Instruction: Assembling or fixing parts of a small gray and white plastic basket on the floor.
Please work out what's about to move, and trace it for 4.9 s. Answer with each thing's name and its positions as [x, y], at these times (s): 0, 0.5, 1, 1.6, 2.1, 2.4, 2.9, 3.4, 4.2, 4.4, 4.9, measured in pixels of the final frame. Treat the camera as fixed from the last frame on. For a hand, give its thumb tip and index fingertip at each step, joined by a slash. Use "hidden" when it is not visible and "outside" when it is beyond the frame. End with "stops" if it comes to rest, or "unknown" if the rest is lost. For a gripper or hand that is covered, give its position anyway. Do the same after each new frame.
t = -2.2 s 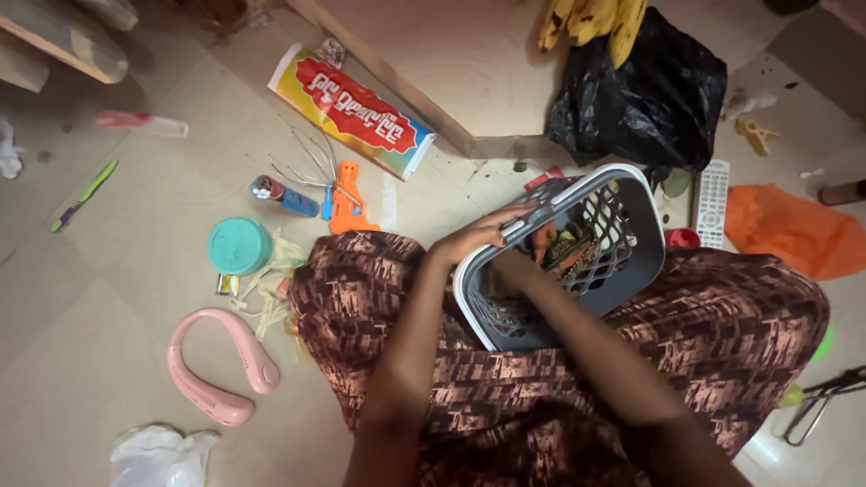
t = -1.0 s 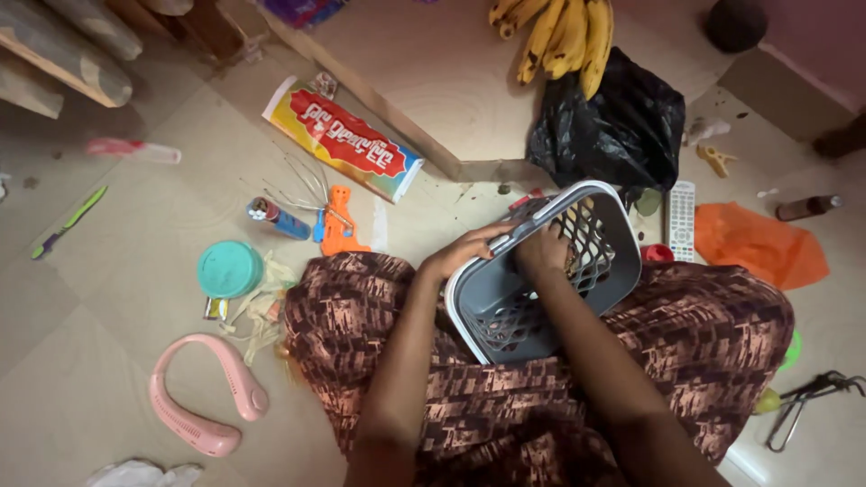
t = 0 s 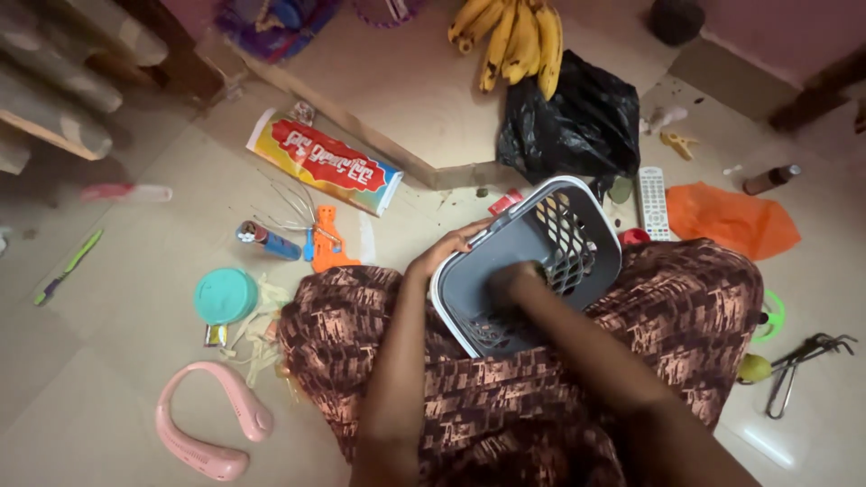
gray plastic basket with white handles: [528, 268] [523, 263] [527, 265] [526, 266] [521, 260] [518, 260] [519, 260] [501, 248] [509, 239] [515, 239] [521, 230]
dark patterned cloth rag: [511, 287] [529, 260] [528, 259] [502, 281] [499, 262] [501, 265] [510, 261] [513, 234] [506, 252] [515, 253] [524, 236]
left hand: [463, 250]/[496, 224] [460, 251]/[490, 224] [463, 252]/[491, 227] [462, 250]/[492, 226] [458, 247]/[487, 223] [456, 250]/[482, 222] [456, 247]/[485, 221] [431, 233]/[445, 204] [449, 232]/[455, 211] [452, 233]/[458, 215] [452, 247]/[444, 206]
right hand: [496, 316]/[501, 304] [512, 252]/[518, 247] [517, 253]/[536, 234] [493, 291]/[500, 287] [504, 250]/[514, 229] [502, 247]/[518, 218] [504, 248]/[533, 225] [514, 210]/[528, 186] [435, 269]/[439, 261] [451, 251]/[452, 245] [475, 228]/[478, 219]

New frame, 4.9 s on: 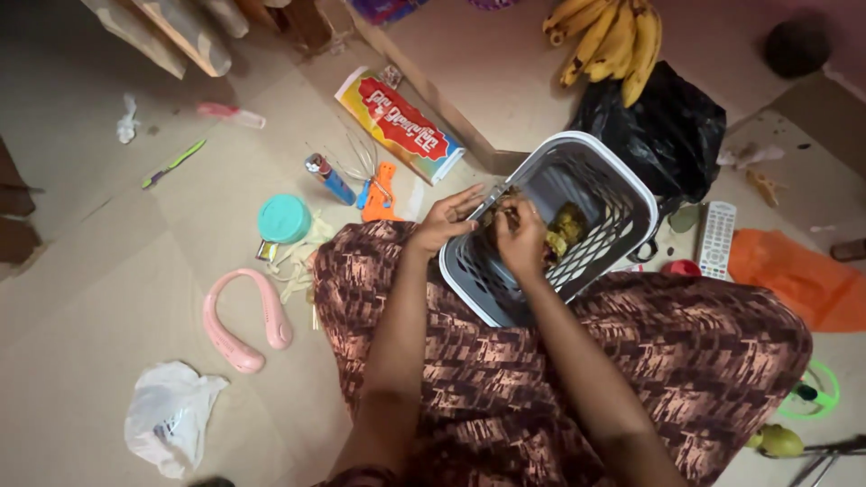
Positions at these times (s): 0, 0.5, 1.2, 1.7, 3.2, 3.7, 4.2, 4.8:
gray plastic basket with white handles: [548, 229] [543, 226] [536, 239] [543, 239] [556, 221] [553, 229] [512, 207] [522, 194]
dark patterned cloth rag: [548, 233] [539, 215] [541, 250] [542, 242] [556, 219] [541, 234] [526, 228] [515, 226]
left hand: [475, 226]/[480, 186] [466, 222]/[477, 179] [483, 232]/[492, 208] [488, 226]/[494, 211] [491, 202]/[498, 196] [491, 206]/[475, 204] [471, 213]/[441, 207] [464, 200]/[447, 206]
right hand: [502, 213]/[507, 205] [491, 210]/[496, 200] [468, 285]/[471, 285] [463, 275]/[458, 273] [518, 196]/[525, 179] [509, 227]/[512, 221] [532, 216]/[541, 198] [476, 252]/[477, 250]

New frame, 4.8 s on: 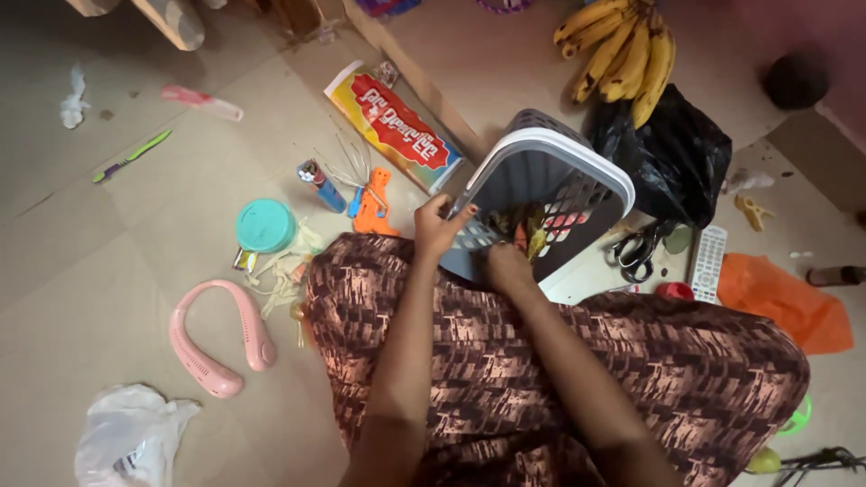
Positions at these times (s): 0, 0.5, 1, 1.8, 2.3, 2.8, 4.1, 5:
gray plastic basket with white handles: [536, 203] [538, 202] [547, 204] [541, 212] [546, 216] [545, 208] [551, 218] [537, 217]
dark patterned cloth rag: [521, 233] [518, 238] [523, 239] [526, 256] [512, 254] [512, 239] hidden [515, 238]
left hand: [475, 207]/[455, 212] [473, 203]/[459, 212] [480, 200]/[458, 210] [474, 201]/[449, 218] [487, 207]/[458, 218] [484, 203]/[454, 217] [491, 231]/[483, 175] [462, 219]/[481, 174]
right hand: [481, 259]/[481, 256] [460, 238]/[455, 226] [468, 221]/[464, 205] [503, 293]/[495, 277] [458, 251]/[451, 237] [479, 255]/[478, 247] [457, 258]/[464, 237] [511, 253]/[508, 234]

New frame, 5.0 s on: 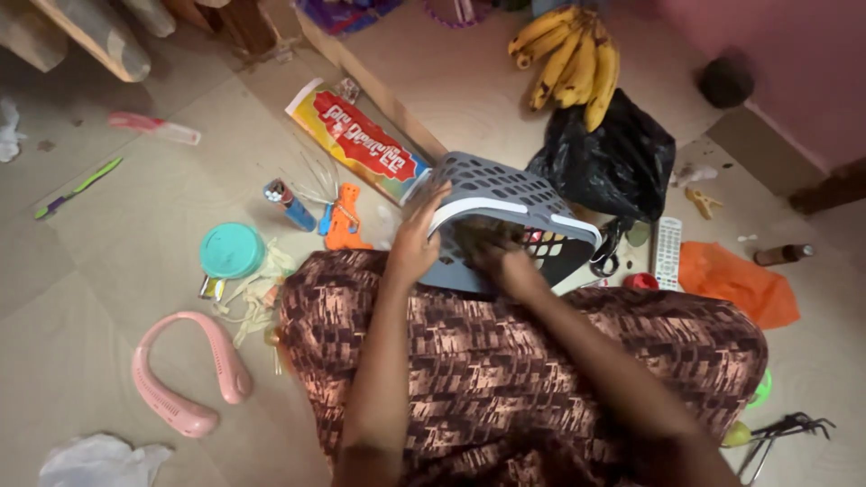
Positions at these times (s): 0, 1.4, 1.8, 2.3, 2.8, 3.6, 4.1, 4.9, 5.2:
gray plastic basket with white handles: [503, 225] [481, 226] [470, 232] [462, 229] [463, 230] [473, 230] stops
dark patterned cloth rag: [484, 246] [517, 262] [575, 232] [534, 228] [528, 212] [552, 179] [520, 228] [472, 237] [479, 233]
left hand: [431, 231]/[446, 186] [391, 226]/[386, 177] [388, 221]/[372, 188] [527, 287]/[507, 246] [494, 284]/[497, 283] [493, 290]/[494, 288] [528, 297]/[502, 275] [450, 248]/[452, 220] [457, 226]/[470, 207]
right hand: [481, 262]/[477, 243] [551, 296]/[535, 291] [636, 244]/[645, 223] [543, 250]/[567, 212] [538, 214]/[553, 195] [581, 183]/[586, 164] [526, 228]/[532, 209] [493, 193]/[481, 176] outside

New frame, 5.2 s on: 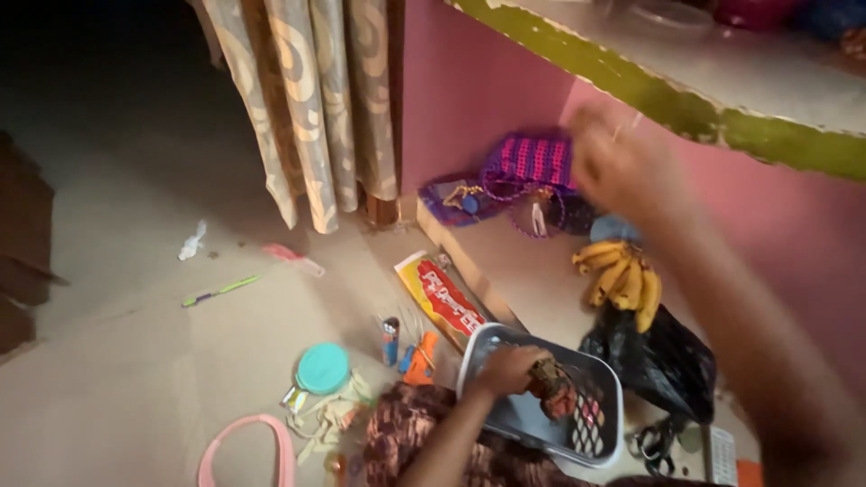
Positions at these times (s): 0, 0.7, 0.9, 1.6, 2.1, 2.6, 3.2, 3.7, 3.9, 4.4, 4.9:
gray plastic basket with white handles: [541, 394] [541, 394] [541, 394] [541, 394] [535, 387] [541, 387] [552, 383] [549, 396] [556, 413] [558, 386] [549, 383]
dark patterned cloth rag: [552, 386] [545, 378] [539, 382] [539, 386] [515, 412] [527, 415] [754, 405] [712, 392] [693, 386] [693, 406] [644, 424]
left hand: [533, 375]/[546, 361] [511, 369]/[529, 347] [511, 371]/[526, 350] [537, 391]/[548, 364] [511, 354]/[507, 325] [522, 355]/[522, 346] [583, 384]/[588, 359] [486, 357]/[493, 344] [482, 361]/[488, 358] [540, 363]/[525, 364] [542, 364]/[521, 371]
right hand: [584, 147]/[583, 140] [569, 5]/outside [533, 57]/[556, 8] [533, 397]/[550, 350] [534, 424]/[528, 406] [546, 409]/[539, 401] [808, 397]/[810, 397] [752, 381]/[756, 379] [735, 375]/[734, 368] [717, 374]/[731, 377] [646, 383]/[647, 376]

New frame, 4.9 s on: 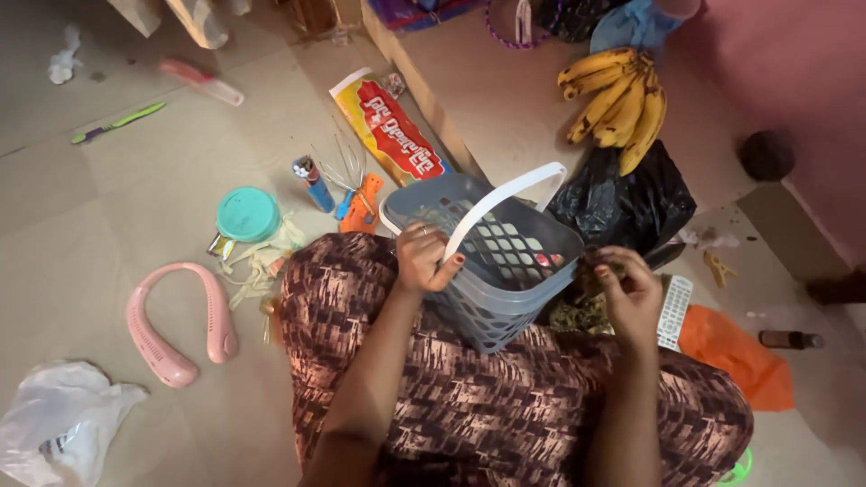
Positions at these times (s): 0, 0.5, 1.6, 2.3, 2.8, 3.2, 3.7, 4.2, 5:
gray plastic basket with white handles: [484, 261] [493, 270] [488, 247] [488, 243] [488, 246] [488, 248] [514, 279] [519, 280] [496, 258]
dark patterned cloth rag: [585, 300] [612, 289] [602, 291] stops
left hand: [463, 255]/[443, 257] [469, 258]/[467, 252] [509, 258]/[485, 252] [516, 250]/[486, 245] [516, 251]/[486, 248] [513, 247]/[480, 239] [487, 245]/[459, 246] [467, 228]/[460, 211] [495, 296]/[500, 285]
right hand: [592, 270]/[596, 261] [626, 269]/[629, 270] [548, 300]/[553, 291] [515, 297]/[513, 274] [536, 316]/[541, 286] [527, 307]/[523, 281] [586, 313]/[582, 294] [547, 305]/[558, 294] [517, 334]/[506, 304]

